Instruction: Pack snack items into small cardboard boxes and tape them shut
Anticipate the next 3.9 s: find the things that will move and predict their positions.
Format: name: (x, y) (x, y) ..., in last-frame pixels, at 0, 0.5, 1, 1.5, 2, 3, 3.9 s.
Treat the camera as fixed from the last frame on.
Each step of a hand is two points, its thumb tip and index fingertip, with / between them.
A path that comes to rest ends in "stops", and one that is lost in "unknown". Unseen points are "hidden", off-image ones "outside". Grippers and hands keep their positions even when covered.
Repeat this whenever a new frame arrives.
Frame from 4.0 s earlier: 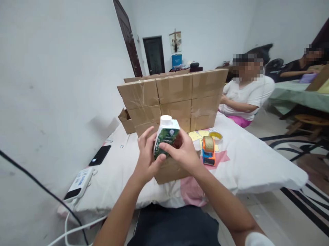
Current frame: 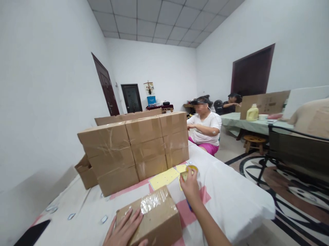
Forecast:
orange and blue tape dispenser: (187, 183) (189, 190) (186, 189) (186, 191) (193, 184) hidden (191, 192)
right hand: (183, 176)/(187, 168) (182, 182)/(182, 179) (178, 181)/(181, 177) (180, 188)/(180, 181) (193, 170)/(188, 169) unknown

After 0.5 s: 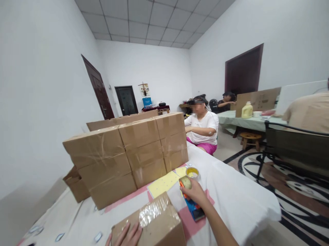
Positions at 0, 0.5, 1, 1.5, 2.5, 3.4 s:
orange and blue tape dispenser: (190, 196) (187, 195) (187, 198) (196, 190) hidden (194, 203)
right hand: (182, 187)/(183, 184) (178, 187)/(181, 183) (181, 195)/(181, 187) (195, 175)/(189, 173) unknown

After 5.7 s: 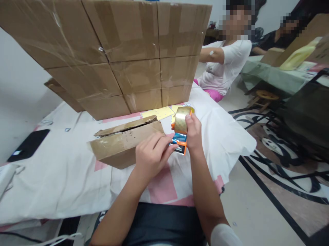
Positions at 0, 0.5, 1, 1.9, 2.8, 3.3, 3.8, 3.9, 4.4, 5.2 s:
orange and blue tape dispenser: (181, 129) (188, 127) (190, 126) (194, 125) (199, 125) (182, 138) (221, 135) (205, 132) (188, 136) (193, 135)
strip of clear tape: hidden hidden (176, 145) (184, 149) (182, 153) hidden hidden hidden hidden (109, 188)
left hand: (175, 145)/(172, 144) (177, 148)/(173, 155) (178, 148)/(173, 158) (181, 152)/(176, 164) (178, 162)/(173, 172) (159, 186)/(162, 196) (87, 202)/(85, 210) (85, 202)/(86, 210) (63, 209)/(69, 215) (100, 200)/(116, 186)
right hand: (188, 114)/(182, 117) (199, 115)/(191, 112) (202, 116)/(192, 114) (209, 114)/(198, 115) (216, 114)/(208, 113) (199, 118)/(187, 129) (237, 121)/(228, 121) (219, 119)/(212, 119) (187, 128)/(189, 127) (109, 191)/(116, 195)

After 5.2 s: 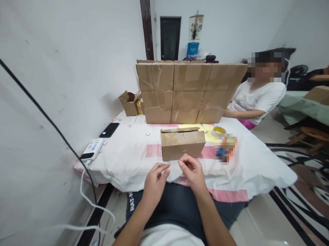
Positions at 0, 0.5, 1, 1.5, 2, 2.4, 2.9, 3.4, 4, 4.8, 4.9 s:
strip of clear tape: (174, 163) (180, 154) (187, 154) (212, 131) (184, 138) (178, 118) (178, 137) (177, 138) (179, 140) (178, 136) (178, 140)
left hand: (168, 168)/(171, 166) (176, 156)/(176, 158) (167, 142)/(166, 138) (175, 149)/(175, 138) stops
right hand: (180, 161)/(180, 166) (179, 163)/(179, 151) (190, 158)/(189, 163) (218, 140)/(213, 142) (181, 138)/(184, 141) (183, 125)/(183, 121) (182, 135)/(184, 136) (178, 137)/(180, 137) (180, 142)/(187, 144) (177, 137)/(183, 138) (178, 141)/(182, 143)

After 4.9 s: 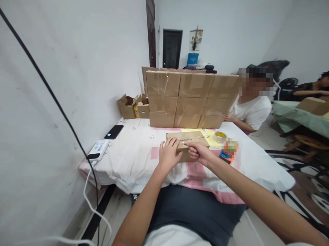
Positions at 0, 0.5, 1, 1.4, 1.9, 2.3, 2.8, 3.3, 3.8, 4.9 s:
strip of clear tape: (185, 142) (187, 142) (188, 134) (184, 132) (186, 142) (186, 144) (184, 128) (185, 142) (185, 139) (187, 139)
left hand: (181, 151)/(180, 141) (181, 152)/(180, 141) (181, 152)/(180, 141) (181, 152)/(180, 141) (181, 152)/(180, 141) (181, 151)/(179, 139) (181, 152)/(175, 133) (181, 151)/(176, 134) (182, 151)/(180, 136) (186, 143)/(185, 137)
right hand: (185, 143)/(189, 145) (186, 143)/(194, 147) (187, 131)/(195, 135) (183, 130)/(191, 133) (187, 142)/(193, 147) (187, 145)/(191, 150) (185, 126)/(193, 130) (186, 143)/(191, 148) (188, 144)/(192, 146) (191, 141)/(190, 145)

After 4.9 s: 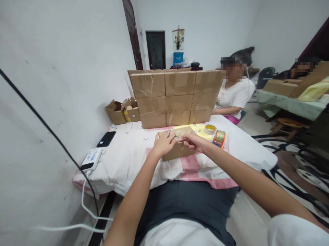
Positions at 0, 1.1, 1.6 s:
left hand: (177, 139)/(176, 134) (179, 145)/(183, 139) (180, 145)/(184, 140)
right hand: (181, 137)/(180, 141) (212, 128)/(212, 130) (211, 120)/(211, 121)

